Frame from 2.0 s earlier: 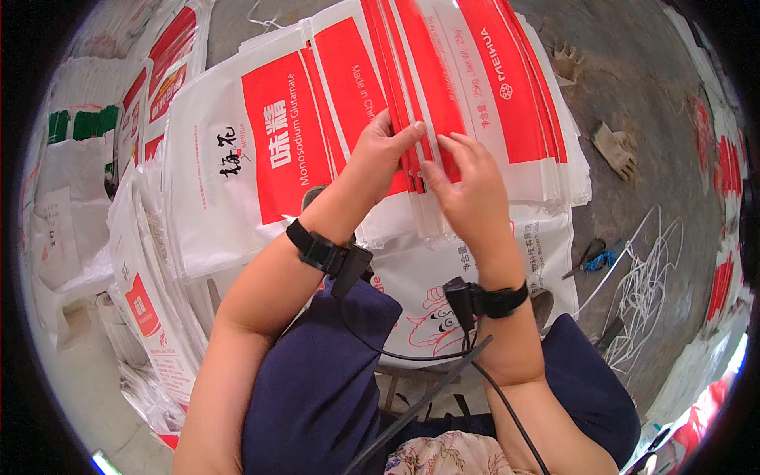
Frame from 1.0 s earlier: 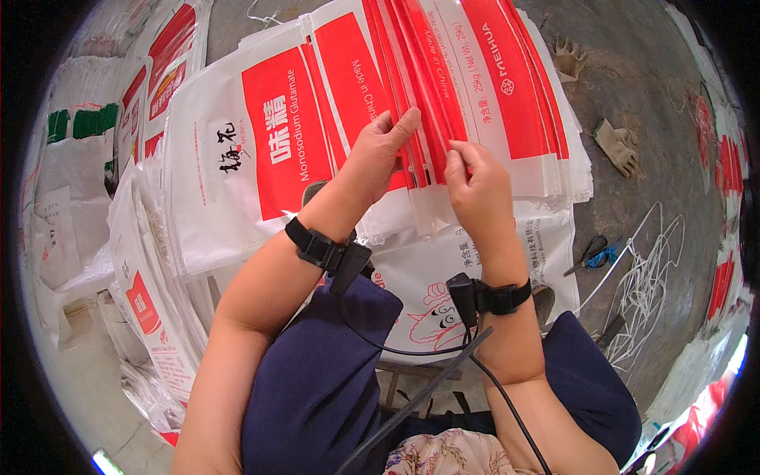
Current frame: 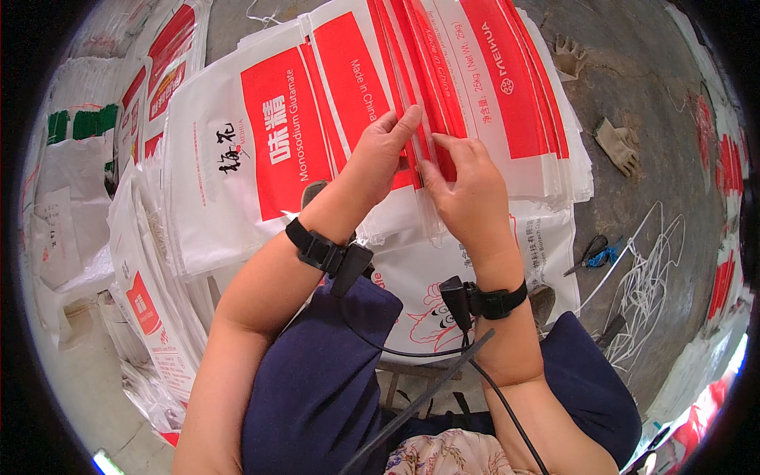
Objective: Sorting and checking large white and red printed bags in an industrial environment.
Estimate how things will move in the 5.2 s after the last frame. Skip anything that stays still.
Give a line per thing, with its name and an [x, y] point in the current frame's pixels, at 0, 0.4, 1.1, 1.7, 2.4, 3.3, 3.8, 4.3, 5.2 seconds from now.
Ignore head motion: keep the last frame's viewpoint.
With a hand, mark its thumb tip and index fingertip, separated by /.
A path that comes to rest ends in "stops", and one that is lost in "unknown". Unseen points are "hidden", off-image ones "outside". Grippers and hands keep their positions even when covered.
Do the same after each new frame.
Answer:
bundle of white and red printed bags: [437, 97] [436, 97] [436, 98] [447, 96] [417, 107] [431, 105] [430, 106] [434, 104] [443, 99]
left hand: [410, 104]/[424, 115] [397, 99]/[424, 111] [408, 106]/[425, 116] [401, 105]/[423, 104] [352, 114]/[359, 118] [392, 96]/[404, 97] [387, 100]/[397, 99] [392, 97]/[402, 99] [419, 140]/[407, 118]
right hand: [443, 164]/[440, 140] [456, 160]/[455, 139] [453, 162]/[454, 137] [470, 156]/[472, 153] [423, 179]/[429, 154] [453, 155]/[443, 123] [453, 160]/[445, 126] [462, 159]/[454, 132] [511, 159]/[514, 146]

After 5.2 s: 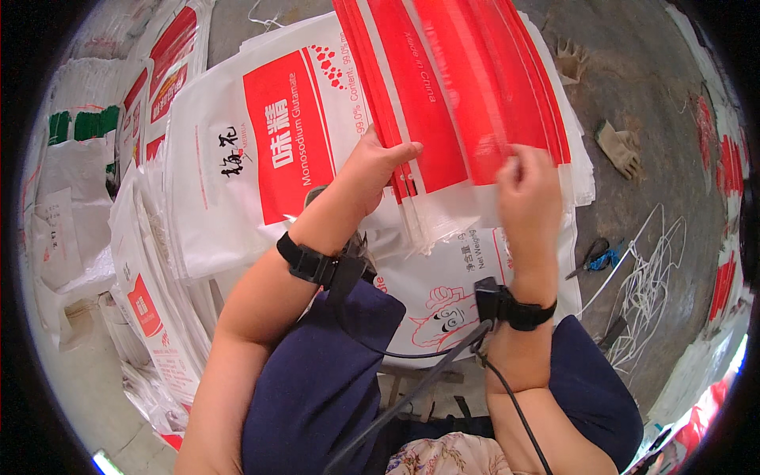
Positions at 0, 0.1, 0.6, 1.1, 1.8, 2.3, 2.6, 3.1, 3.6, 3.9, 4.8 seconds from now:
bundle of white and red printed bags: [445, 104] [452, 101] [438, 91] [319, 146] [233, 149] [241, 153] [197, 190] [146, 260] [109, 314] [133, 333] [159, 469]
left hand: [421, 146]/[409, 123] [413, 142]/[402, 120] [364, 118]/[357, 96] [245, 124]/[246, 109] [194, 134]/[199, 128] [219, 208]/[202, 193] [238, 268]/[229, 259] [239, 234]/[255, 227] [101, 306]/[89, 292] [142, 385]/[134, 378] [214, 382]/[206, 371]
right hand: [513, 164]/[516, 151] [559, 155]/[566, 133] [497, 188]/[487, 163] outside [368, 330]/[361, 313] [368, 217]/[369, 205] [329, 201]/[352, 184] [301, 229]/[308, 214] [341, 215]/[339, 199] [280, 396]/[265, 371] outside

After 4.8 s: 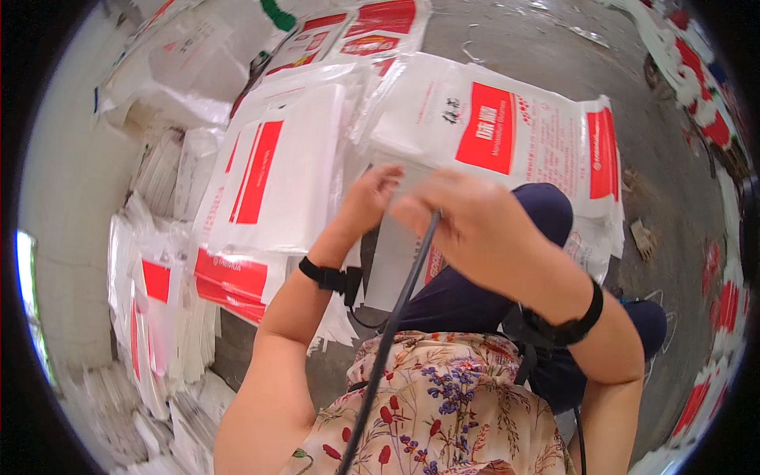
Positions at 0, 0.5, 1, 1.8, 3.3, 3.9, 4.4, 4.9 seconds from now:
left hand: [397, 187]/[406, 173] [512, 420]/[535, 418] [519, 304]/[538, 318] [520, 260]/[529, 249] [452, 105]/[457, 104] [482, 88]/[494, 89] [561, 62]/[568, 63] [585, 272]/[602, 268]
right hand: [403, 220]/[410, 213] [404, 197]/[400, 197] [427, 182]/[415, 173] [422, 181]/[424, 171] [506, 339]/[493, 326] [605, 203]/[585, 199] [437, 327]/[396, 297] [740, 168]/[731, 138]

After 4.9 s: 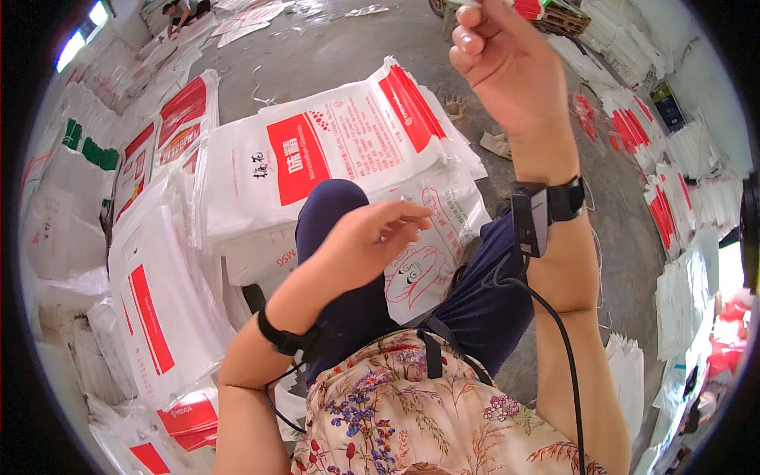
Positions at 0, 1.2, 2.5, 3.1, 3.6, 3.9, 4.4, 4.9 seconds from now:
left hand: [410, 233]/[425, 217] [486, 277]/[501, 263] [494, 237]/[488, 211] [504, 278]/[500, 265] [483, 270]/[473, 271] [474, 270]/[466, 267] [387, 179]/[408, 192] [428, 191]/[433, 195]
right hand: [501, 5]/outside [634, 40]/[617, 2] [432, 100]/[423, 92] [430, 142]/[412, 143] [457, 191]/[443, 186] [461, 228]/[451, 209] [468, 261]/[446, 231] [442, 286]/[440, 271]

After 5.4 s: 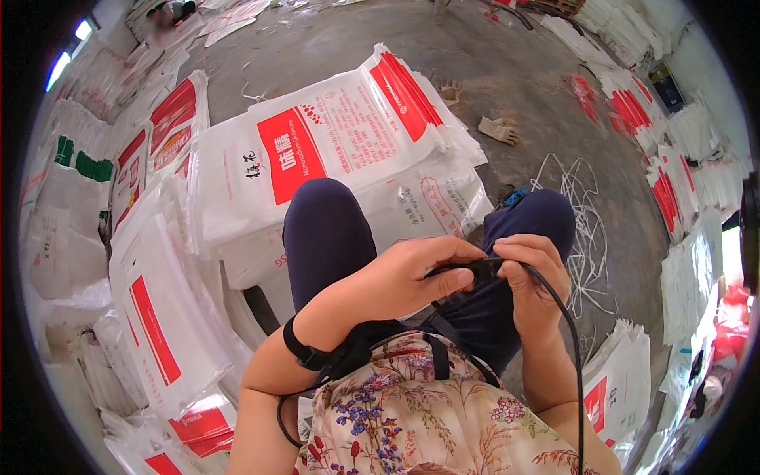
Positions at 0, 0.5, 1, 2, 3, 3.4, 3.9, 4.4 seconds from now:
left hand: [463, 279]/[478, 254] [446, 269]/[451, 260] [438, 276]/[439, 263] [428, 209]/[440, 194] [428, 253]/[428, 260] [383, 142]/[402, 151] [385, 82]/[396, 85] [437, 137]/[442, 135]
right hand: [499, 264]/[499, 248] [461, 284]/[461, 271] [462, 286]/[462, 270] [442, 252]/[444, 208] [451, 219]/[450, 205] [474, 193]/[459, 177] [390, 294]/[370, 276] unknown

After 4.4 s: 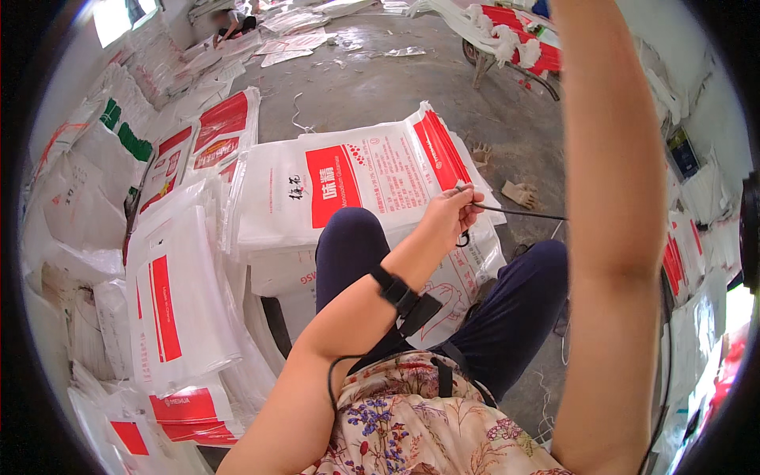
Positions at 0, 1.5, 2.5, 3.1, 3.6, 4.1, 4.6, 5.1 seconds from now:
left hand: [461, 188]/[465, 188] [464, 219]/[479, 231] [464, 249]/[466, 254] [468, 239]/[481, 257] [455, 236]/[457, 204] [456, 211]/[460, 161] [456, 173]/[452, 170] [481, 248]/[479, 234]
right hand: outside [429, 147]/[428, 146] [474, 73]/[442, 89] [550, 86]/[523, 92] [564, 131]/[545, 137] [476, 176]/[461, 160] [458, 162]/[451, 121] [447, 135]/[460, 107]

